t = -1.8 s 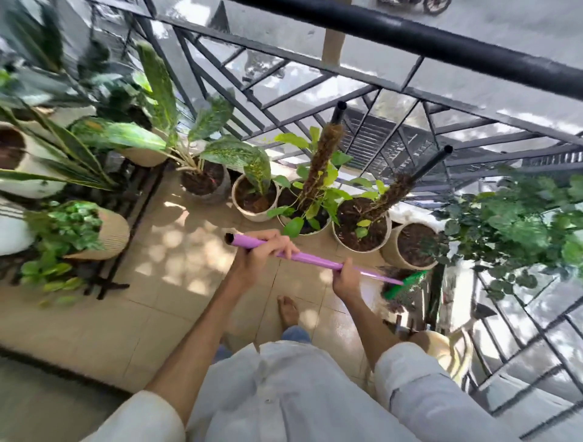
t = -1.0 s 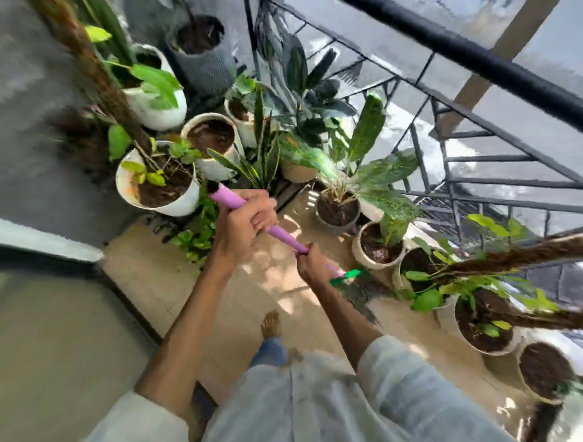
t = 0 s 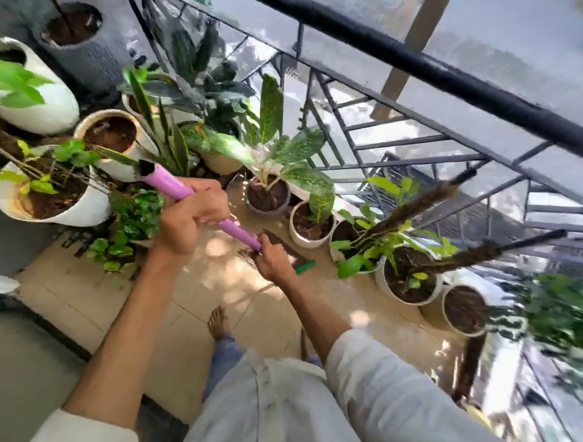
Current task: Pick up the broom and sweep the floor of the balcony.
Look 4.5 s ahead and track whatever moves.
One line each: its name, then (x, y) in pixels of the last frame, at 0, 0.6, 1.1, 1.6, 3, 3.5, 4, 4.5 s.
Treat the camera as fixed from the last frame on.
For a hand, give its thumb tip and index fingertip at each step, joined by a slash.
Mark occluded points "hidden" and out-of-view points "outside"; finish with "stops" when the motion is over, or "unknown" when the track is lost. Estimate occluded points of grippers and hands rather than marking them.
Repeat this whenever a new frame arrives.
mop with purple handle and green head: (248, 240) (406, 306) (423, 322) (269, 292) (333, 432) (298, 436) (18, 406) (116, 413)
left hand: (228, 202)/(207, 214) (400, 276)/(404, 293) (405, 292)/(406, 308) (215, 243)/(199, 287) outside (236, 415)/outside outside outside
right hand: (254, 250)/(261, 247) (393, 313)/(395, 310) (410, 330)/(409, 328) (268, 289)/(276, 291) (329, 401)/(332, 399) (294, 405)/(296, 407) (87, 357)/(101, 351) (166, 382)/(170, 377)

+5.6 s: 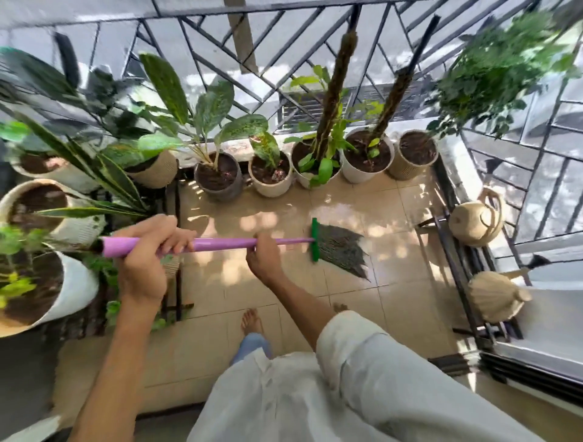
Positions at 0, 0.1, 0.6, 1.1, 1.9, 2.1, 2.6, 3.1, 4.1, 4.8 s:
mop with purple handle and green head: (242, 243) (206, 242) (256, 262) (415, 300) (265, 265) (213, 289) (156, 381) (321, 294) (301, 314) outside
left hand: (175, 220)/(167, 251) (122, 222)/(116, 257) (197, 248)/(190, 274) (402, 271)/(404, 290) (203, 283)/(211, 303) (145, 336)/(152, 358) outside (325, 359)/(352, 356) (264, 371)/(276, 371) outside
right hand: (254, 250)/(256, 248) (220, 247)/(225, 244) (267, 264)/(269, 263) (406, 306)/(406, 305) (280, 259)/(279, 256) (237, 275)/(238, 271) (178, 351)/(173, 340) (311, 282)/(309, 277) (310, 293)/(305, 292) outside

